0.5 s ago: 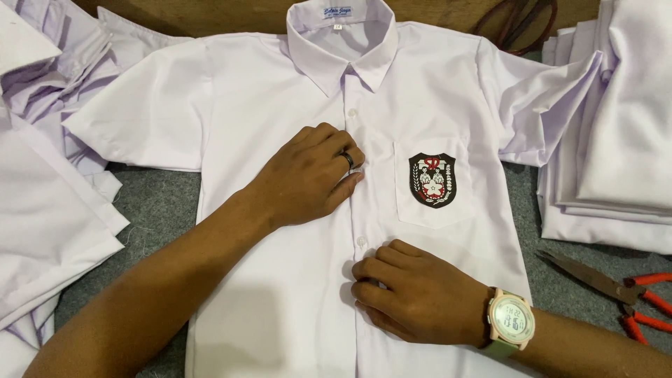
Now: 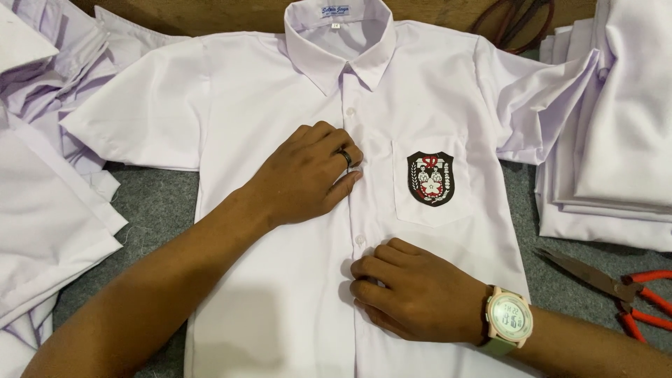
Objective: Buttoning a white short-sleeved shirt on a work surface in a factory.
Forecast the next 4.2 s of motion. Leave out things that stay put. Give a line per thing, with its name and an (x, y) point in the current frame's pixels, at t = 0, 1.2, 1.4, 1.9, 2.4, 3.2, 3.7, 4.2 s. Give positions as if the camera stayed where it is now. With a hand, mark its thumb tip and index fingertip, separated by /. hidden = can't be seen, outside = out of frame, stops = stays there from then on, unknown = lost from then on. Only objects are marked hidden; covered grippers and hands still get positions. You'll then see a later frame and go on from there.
left hand: (357, 172)/(348, 169) (357, 166)/(344, 171) (357, 170)/(348, 169) (355, 165)/(347, 169) (354, 173)/(344, 172) (351, 165)/(337, 169) (353, 168)/(346, 169) (305, 109)/(298, 91)
right hand: (356, 301)/(367, 295) (360, 270)/(354, 250) (361, 268)/(353, 246) (363, 272)/(355, 254) (362, 272)/(354, 251) (363, 273)/(357, 247) (360, 286)/(346, 266) (353, 295)/(337, 241)

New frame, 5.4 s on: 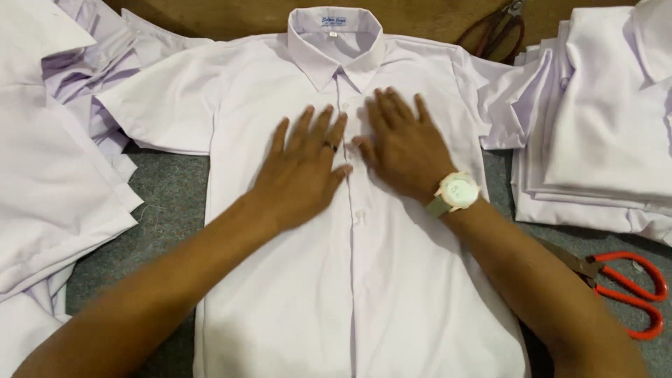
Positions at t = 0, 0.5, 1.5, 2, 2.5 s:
left hand: (347, 167)/(341, 117) (356, 243)/(378, 211) (369, 363)/(402, 358) (372, 367)/(402, 367) (355, 343)/(395, 348)
right hand: (356, 141)/(366, 102) (359, 150)/(349, 123) (360, 154)/(348, 125) (369, 148)/(348, 132) (352, 169)/(347, 167)

